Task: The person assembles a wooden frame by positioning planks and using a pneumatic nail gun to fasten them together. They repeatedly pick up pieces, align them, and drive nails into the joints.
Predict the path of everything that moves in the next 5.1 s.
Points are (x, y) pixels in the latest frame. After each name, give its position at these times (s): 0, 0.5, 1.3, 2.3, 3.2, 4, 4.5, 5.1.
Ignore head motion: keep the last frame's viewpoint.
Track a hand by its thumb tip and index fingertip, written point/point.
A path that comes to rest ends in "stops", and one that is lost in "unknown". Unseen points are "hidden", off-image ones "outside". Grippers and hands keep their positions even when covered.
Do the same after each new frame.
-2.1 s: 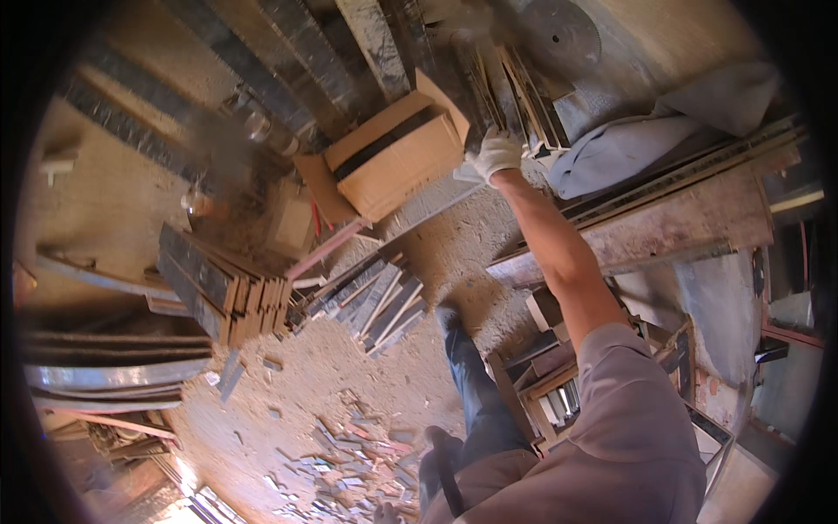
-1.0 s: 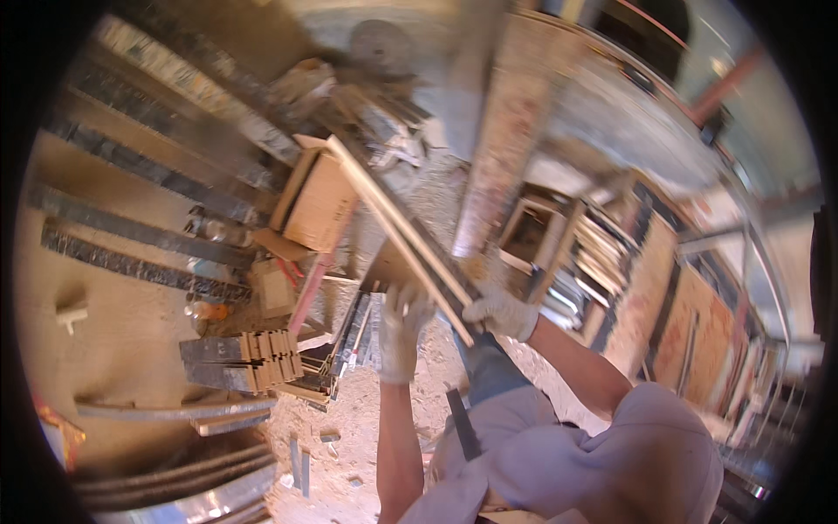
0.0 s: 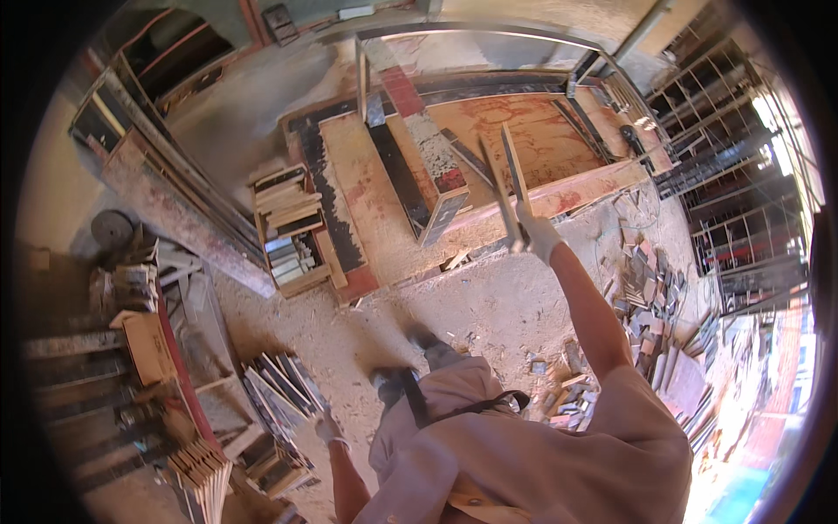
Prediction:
pair of narrow dark plywood strips: (508, 187) (579, 151) hidden hidden hidden (462, 169) stops
short black-faced plywood plank: hidden hidden (247, 486) (278, 476) (305, 486) (510, 241) (499, 139) (499, 139)
short black-faced plywood plank: hidden hidden hidden (284, 451) (327, 473) (508, 244) (502, 143) (502, 143)
short black-faced plywood plank: hidden hidden hidden (283, 442) (311, 477) (493, 235) (479, 117) (474, 103)
left hand: (325, 406)/(326, 414) (362, 449)/(360, 458) (341, 483)/(348, 479) (343, 504)/(343, 505) (328, 487)/(332, 480) (534, 254)/(519, 250) (564, 194)/(550, 165) (574, 195)/(558, 185)
right hand: (518, 212)/(516, 232) (534, 161)/(534, 171) (293, 418)/(296, 411) (309, 471)/(291, 466) (336, 504)/(339, 490) (564, 409)/(560, 409) (562, 410)/(561, 410) (670, 165)/(666, 168)

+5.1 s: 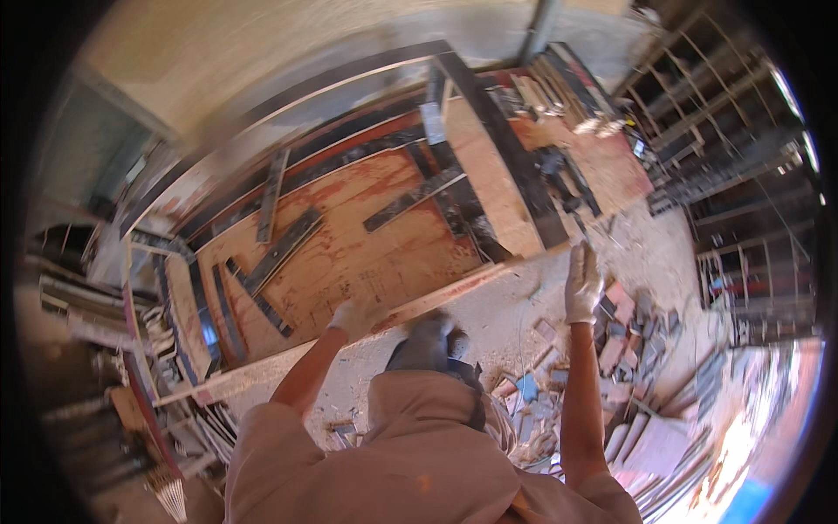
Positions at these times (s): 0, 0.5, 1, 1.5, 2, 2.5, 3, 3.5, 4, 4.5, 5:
black pneumatic nail gun: (560, 174) (560, 174) (560, 174) (560, 174) (557, 176) (624, 180) (636, 168) (610, 161) (612, 167) (612, 168) (602, 158)
large rectangular wooden frame: (340, 223) (393, 188) (391, 172) (352, 221) stops
short black-faced plywood plank: (414, 199) (412, 201) (417, 195) (423, 188) (451, 209) (478, 179) (494, 200) (497, 181) (498, 180) (501, 183) hidden
left hand: (385, 314)/(372, 295) (433, 213)/(416, 184) (411, 184)/(404, 161) (403, 201)/(397, 186) (434, 222)/(433, 213) (487, 182)/(492, 176) (511, 196)/(514, 188) (515, 200)/(524, 186) stops
right hand: (579, 252)/(583, 247) (560, 230)/(549, 254) (523, 235)/(515, 245) (550, 218)/(564, 204) (546, 185)/(561, 168) (622, 187)/(621, 196) (635, 189)/(650, 205) (612, 193)/(626, 202) (616, 203)/(624, 209) (614, 205)/(617, 203) (605, 201)/(607, 193)

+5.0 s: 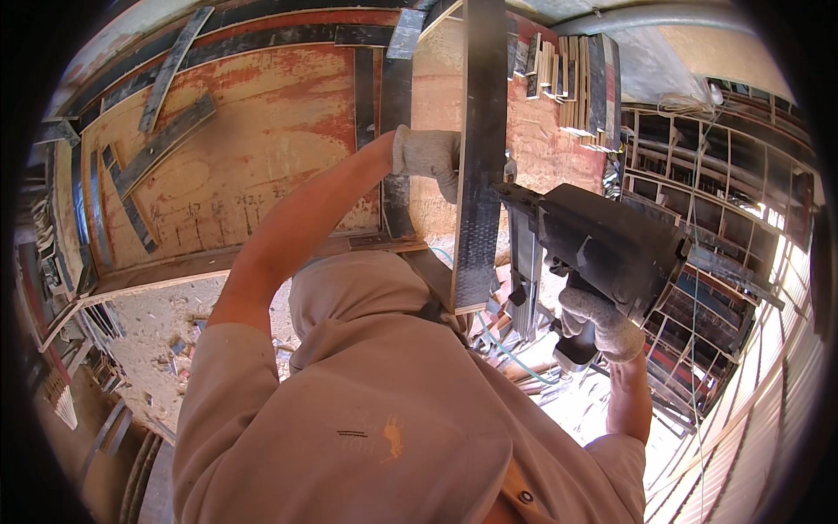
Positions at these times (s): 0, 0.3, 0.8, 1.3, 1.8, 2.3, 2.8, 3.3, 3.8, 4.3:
black pneumatic nail gun: (596, 262) (599, 263) (597, 261) (596, 258) (586, 272) (583, 282) (573, 279) (565, 282) (582, 273) (605, 250)
short black-faced plywood plank: (364, 105) (364, 105) (364, 105) (364, 105) (364, 108) (343, 140) (357, 61) (432, 62) (456, 59) (436, 48)
left hand: (451, 203)/(481, 185) (449, 201)/(475, 186) (446, 202)/(471, 188) (433, 170)/(449, 143) (379, 138)/(347, 121) (344, 182)/(356, 193) (372, 72)/(361, 59) (452, 80)/(453, 67) (479, 65)/(479, 65) (468, 70)/(484, 58)
right hand: (561, 300)/(569, 293) (565, 298)/(575, 297) (561, 299)/(560, 280) (564, 300)/(570, 293) (563, 309)/(574, 303) (562, 318)/(575, 319) (545, 311)/(555, 304) (542, 316)/(545, 315) (549, 312)/(558, 292) (577, 291)/(589, 295)

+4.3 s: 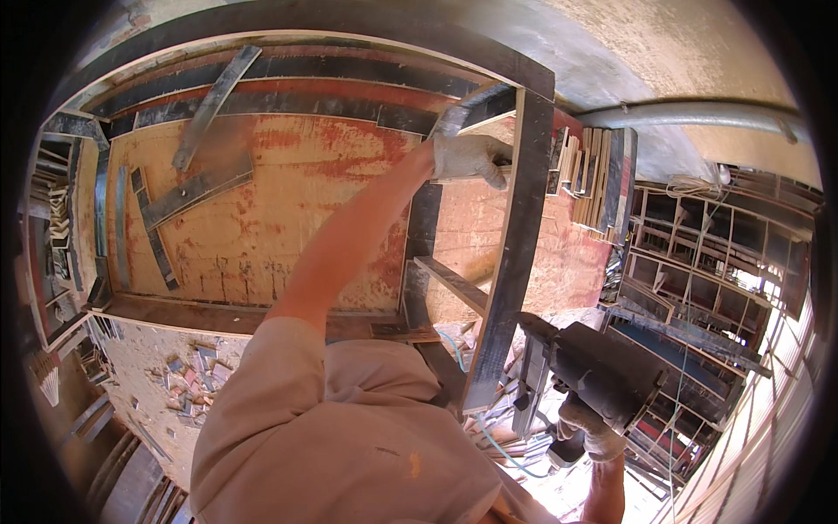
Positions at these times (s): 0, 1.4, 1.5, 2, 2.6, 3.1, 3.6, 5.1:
black pneumatic nail gun: (592, 377) (639, 262) (638, 259) (640, 262) (638, 252) (641, 239) (637, 235) (621, 234)
short black-faced plywood plank: (478, 168) (483, 178) (480, 180) (472, 185) (473, 178) (472, 173) stops
left hand: (503, 193)/(518, 177) (489, 205)/(521, 195) (488, 205)/(516, 193) (487, 209)/(520, 198) (489, 201)/(525, 188) (489, 197)/(519, 186) (493, 193)/(519, 180) (412, 251)/(422, 206)
right hand: (563, 408)/(572, 412) (614, 304)/(622, 294) (612, 304)/(619, 293) (612, 303)/(619, 288) (613, 293)/(617, 285) (615, 282)/(622, 274) (616, 273)/(617, 270) (606, 263)/(614, 275)

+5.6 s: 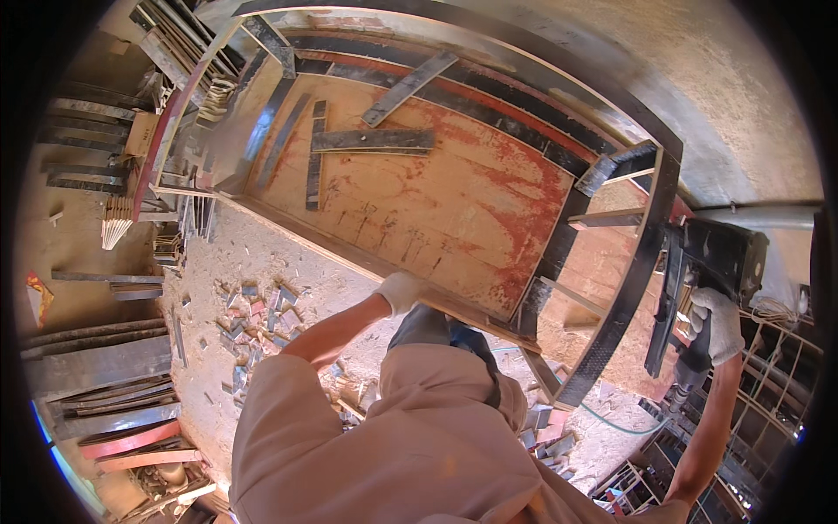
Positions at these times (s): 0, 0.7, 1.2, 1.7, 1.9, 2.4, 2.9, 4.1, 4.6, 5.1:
black pneumatic nail gun: (704, 282) (709, 288) (704, 277) (703, 292) (713, 273) (708, 123) (691, 107) (665, 78) (660, 84) (666, 87)
short black-faced plywood plank: (373, 140) (394, 137) (539, 100) (564, 116) (560, 114) (568, 114) stops
left hand: (414, 297)/(422, 289) (425, 144)/(435, 118) (544, 128)/(553, 96) (570, 112)/(572, 95) (567, 107)/(566, 91) (580, 112)/(584, 90) (585, 111)/(591, 87) (587, 117)/(588, 87) (585, 115)/(584, 96) (585, 115)/(585, 95)
right hand: (699, 294)/(702, 303) (697, 299)/(695, 296) (691, 291)/(687, 285) (702, 294)/(685, 297) (707, 281)/(690, 284) (703, 150)/(698, 157) (688, 134)/(694, 149) (660, 98)/(665, 108) (659, 109)/(662, 117) (665, 113)/(675, 127)

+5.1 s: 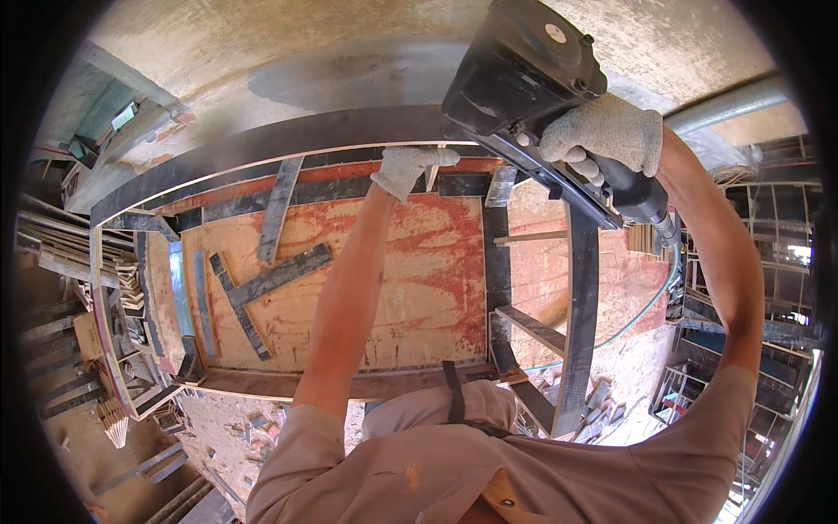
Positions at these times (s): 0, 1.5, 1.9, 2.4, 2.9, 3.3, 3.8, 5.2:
black pneumatic nail gun: (537, 102) (508, 154) (513, 146) (522, 161) (546, 174) (516, 164) (508, 168) (439, 290)
short black-faced plywood plank: (433, 170) (411, 169) stops
short black-faced plywood plank: (281, 275) (302, 286) (239, 216) (261, 224) (275, 287) (276, 294) stops
short black-faced plywood plank: (279, 208) (279, 208) (279, 208) (279, 208) (279, 208) (283, 219) (304, 232) (226, 199)
left hand: (454, 157)/(445, 133) (297, 295)/(290, 270) (263, 239)/(249, 202) (284, 241)/(276, 205) (291, 262)/(253, 253) (295, 188)/(265, 187) (294, 232)/(281, 189) (264, 200)/(253, 167)
right hand: (546, 141)/(566, 155) (495, 162)/(494, 162) (500, 168)/(498, 166) (519, 175)/(520, 176) (518, 180)/(515, 183) (505, 189)/(500, 180) (488, 198)/(496, 204) (410, 307)/(419, 281)

